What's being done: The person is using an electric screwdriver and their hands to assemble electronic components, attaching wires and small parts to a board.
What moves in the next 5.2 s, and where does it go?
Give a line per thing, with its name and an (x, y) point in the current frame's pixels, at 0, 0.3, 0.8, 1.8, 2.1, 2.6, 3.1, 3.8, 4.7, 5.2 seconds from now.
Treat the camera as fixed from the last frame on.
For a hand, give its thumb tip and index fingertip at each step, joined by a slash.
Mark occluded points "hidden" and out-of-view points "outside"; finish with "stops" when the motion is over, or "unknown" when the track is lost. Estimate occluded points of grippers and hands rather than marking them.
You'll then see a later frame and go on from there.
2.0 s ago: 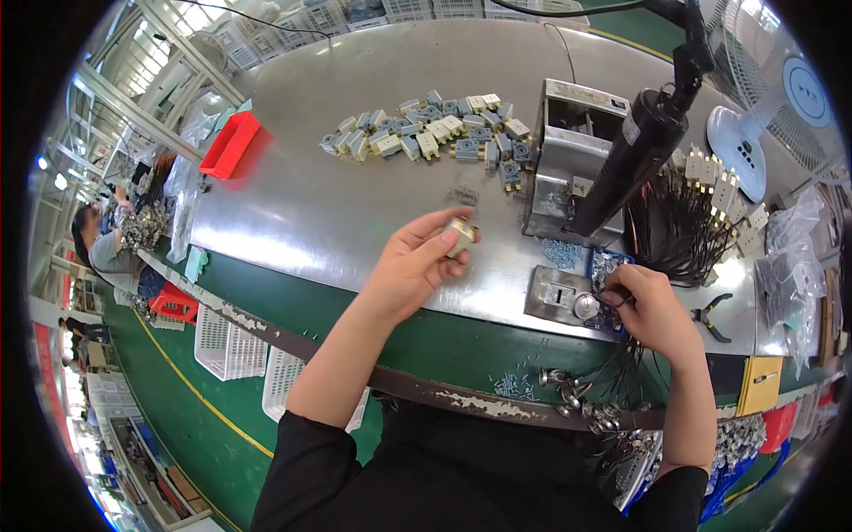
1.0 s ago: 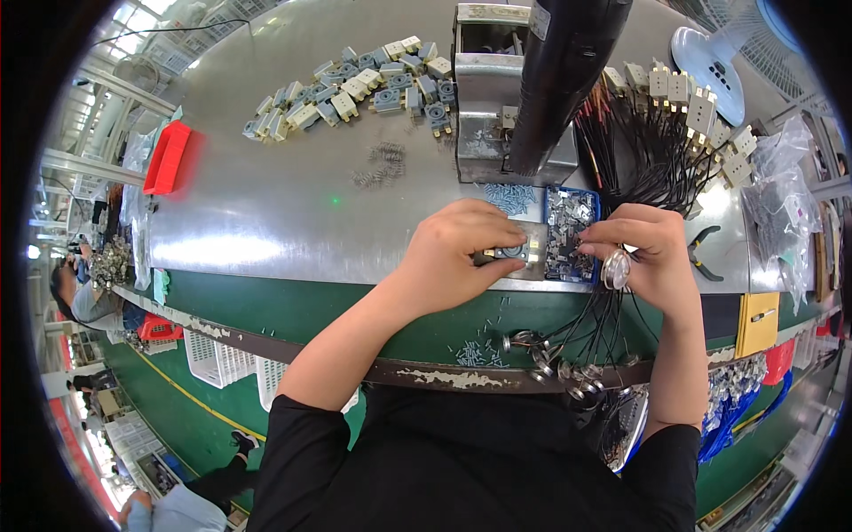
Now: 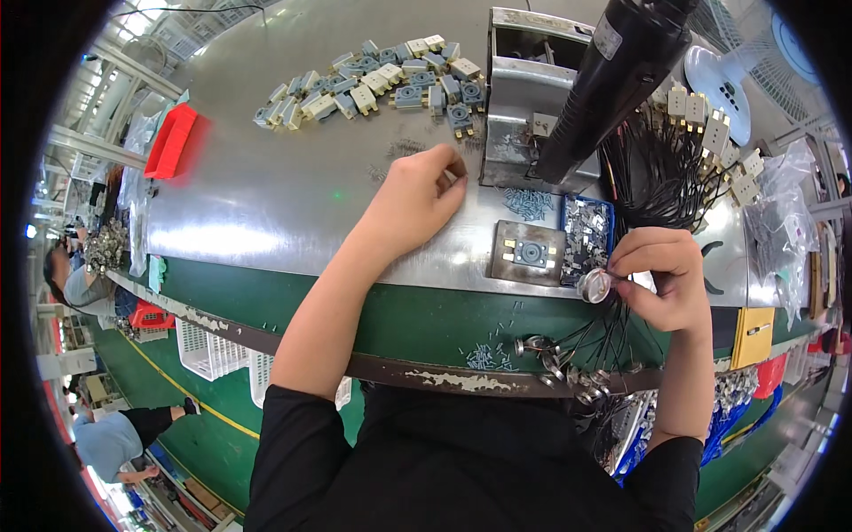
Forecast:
round metal capsule with black wire: (595, 285) (606, 272) (619, 236) (531, 239) (533, 251) stops
left hand: (456, 182)/(456, 170) (493, 227)/(497, 215) (520, 236)/(530, 225) (530, 258)/(539, 223) (529, 267)/(533, 237) (530, 272)/(537, 245) (530, 272)/(536, 243) (534, 269)/(540, 240) stops
right hand: (625, 289)/(619, 276) (634, 274)/(626, 273) (644, 244)/(628, 246) (559, 247)/(551, 239) (567, 253)/(561, 242) (565, 260)/(560, 251) (572, 254)/(562, 247) (571, 239)/(561, 223) (568, 235)/(576, 216) (653, 81)/(582, 52)

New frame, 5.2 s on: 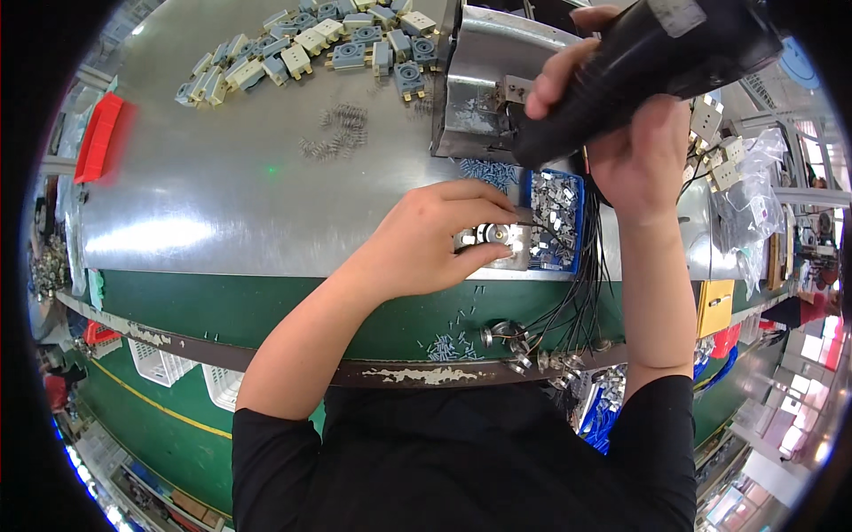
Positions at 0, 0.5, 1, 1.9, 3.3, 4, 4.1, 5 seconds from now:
black electric screwdriver: (639, 73) (676, 54) (656, 38) (675, 140) (674, 181) (663, 193) (658, 196) (698, 160)
right hand: (698, 67)/(583, 11) (756, 76)/(749, 8) (748, 38)/outside (785, 193)/(603, 42) (743, 276)/(603, 68) (741, 280)/(599, 60) (747, 311)/(608, 64) (805, 318)/(677, 9)

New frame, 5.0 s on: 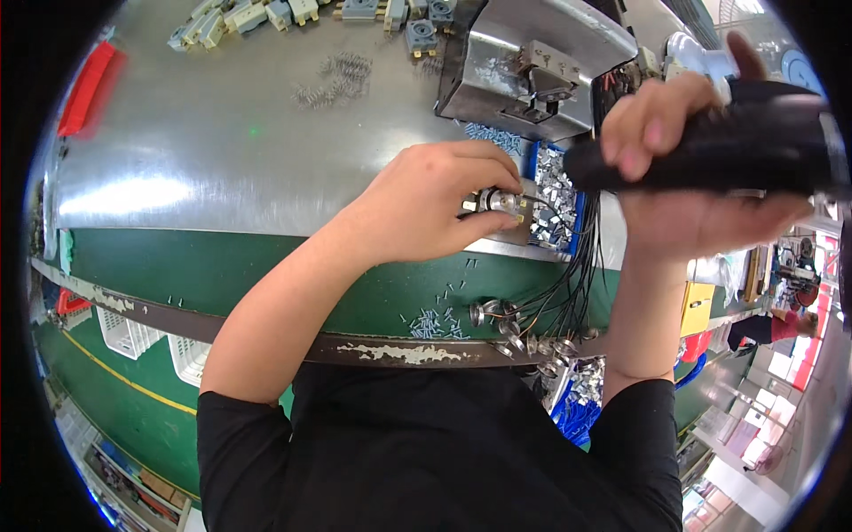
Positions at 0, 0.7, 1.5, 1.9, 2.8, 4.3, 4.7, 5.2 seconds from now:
black electric screwdriver: (719, 149) (697, 20) (685, 89) (643, 99) (627, 149) (685, 53) stops
grey and cream thermostat housing: (487, 205) (487, 205) (487, 205) (487, 205) (487, 205) (479, 232) (472, 193) (464, 201)
round metal capsule with black wire: (497, 201) (497, 201) (497, 201) (497, 201) (497, 201) (492, 232) (488, 195) (477, 202)
left hand: (508, 219)/(509, 192) (501, 228)/(507, 194) (505, 224)/(507, 189) (508, 230)/(501, 193) (506, 226)/(508, 189) (496, 242)/(512, 216) (477, 205)/(485, 165) (467, 217)/(457, 170)
right hand: (817, 303)/(723, 8) (781, 53)/outside (817, 146)/outside (799, 219)/outside (733, 307)/(599, 50) (510, 265)/(509, 213) (504, 224)/(520, 207) (486, 241)/(510, 213)

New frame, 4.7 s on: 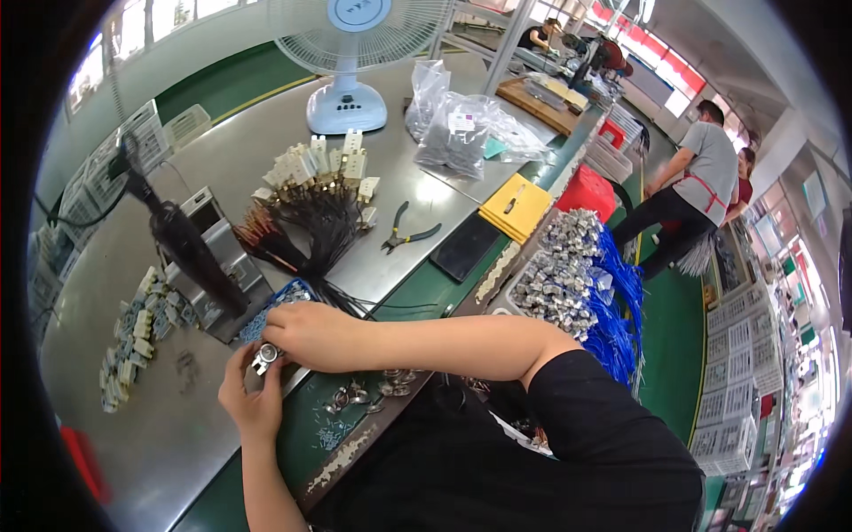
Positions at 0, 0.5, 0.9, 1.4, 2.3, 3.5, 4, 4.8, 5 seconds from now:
grey and cream thermostat housing: (265, 359) (266, 367) (381, 170) (347, 142) (355, 166) stops
round metal capsule with black wire: hidden hidden (341, 391) (352, 387) (329, 387) (213, 378) (228, 407) (249, 359) (258, 364)
left hand: (274, 361)/(252, 344) (273, 371)/(246, 359) (325, 390)/(303, 373) (366, 389)/(349, 376) (336, 396)/(322, 382) (208, 382)/(214, 394) (247, 416)/(224, 408) (260, 381)/(250, 359) (259, 372)/(270, 347)
right hand: (288, 356)/(282, 341) (293, 371)/(283, 349) (376, 171)/(369, 186) (313, 180)/(326, 158) (390, 314)/(385, 312) (257, 365)/(249, 364) (258, 387)/(256, 381) (277, 354)/(254, 346) (278, 353)/(264, 350)

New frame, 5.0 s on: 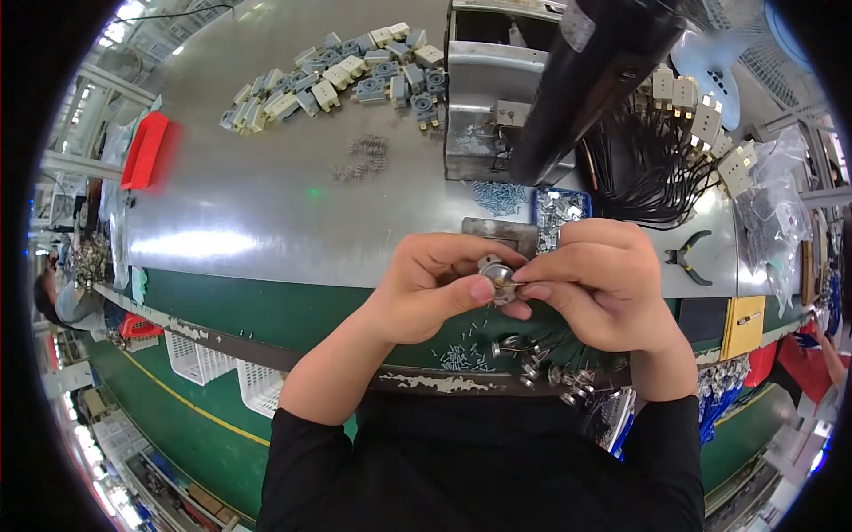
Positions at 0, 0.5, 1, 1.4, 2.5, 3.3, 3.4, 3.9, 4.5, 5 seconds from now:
round metal capsule with black wire: (497, 281) (472, 314) (485, 298) (450, 289) (447, 298) (440, 255) (446, 254) (443, 232) (473, 246) (435, 261)
left hand: (487, 287)/(517, 257) (454, 371)/(478, 298) (515, 330)/(468, 282) (439, 276)/(425, 255) (421, 293)/(437, 272) (420, 252)/(417, 227) (424, 250)/(422, 226) (426, 231)/(430, 220) (478, 262)/(497, 274) (279, 131)/(279, 101)
right hand: (530, 290)/(524, 277) (515, 315)/(511, 304) (518, 302)/(526, 295) (498, 299)/(528, 296) (511, 295)/(513, 285) (510, 282)/(472, 256) (515, 291)/(477, 261) (505, 264)/(467, 230) (519, 267)/(493, 225) (552, 261)/(551, 249)

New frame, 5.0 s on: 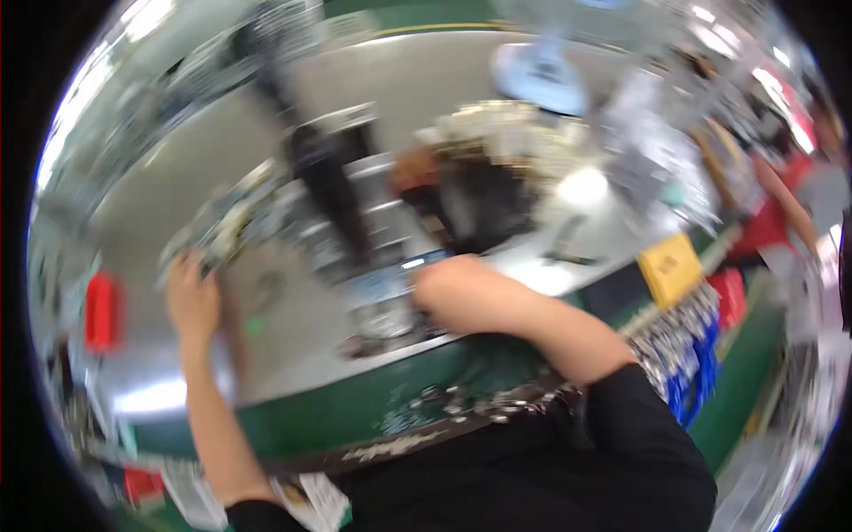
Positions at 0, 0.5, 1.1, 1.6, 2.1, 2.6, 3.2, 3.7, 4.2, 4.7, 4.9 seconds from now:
round metal capsule with black wire: (353, 347) (333, 317) (421, 272) (439, 274) (433, 285) (434, 292) (422, 319) (391, 285) (385, 291) (361, 307) (371, 314)
grey and cream thermostat housing: hidden (206, 292) (322, 300) (326, 322) (386, 321) stops
left hand: (208, 275)/(201, 249) (210, 298)/(200, 275) (311, 312)/(316, 257) (334, 331)/(323, 274) (398, 335)/(387, 320) (302, 281)/(300, 268) (324, 289)/(331, 279) (381, 325)/(382, 311) (392, 331)/(387, 315) (374, 319)/(352, 284) (379, 322)/(368, 293)
right hand: (446, 312)/(443, 303) (445, 303)/(438, 293) (444, 286)/(438, 276) (450, 281)/(433, 263) (449, 284)/(429, 271) (461, 291)/(448, 287) (460, 321)/(452, 317) (425, 305)/(418, 300) (422, 301)/(409, 284) (404, 306)/(391, 292) (415, 304)/(399, 293)

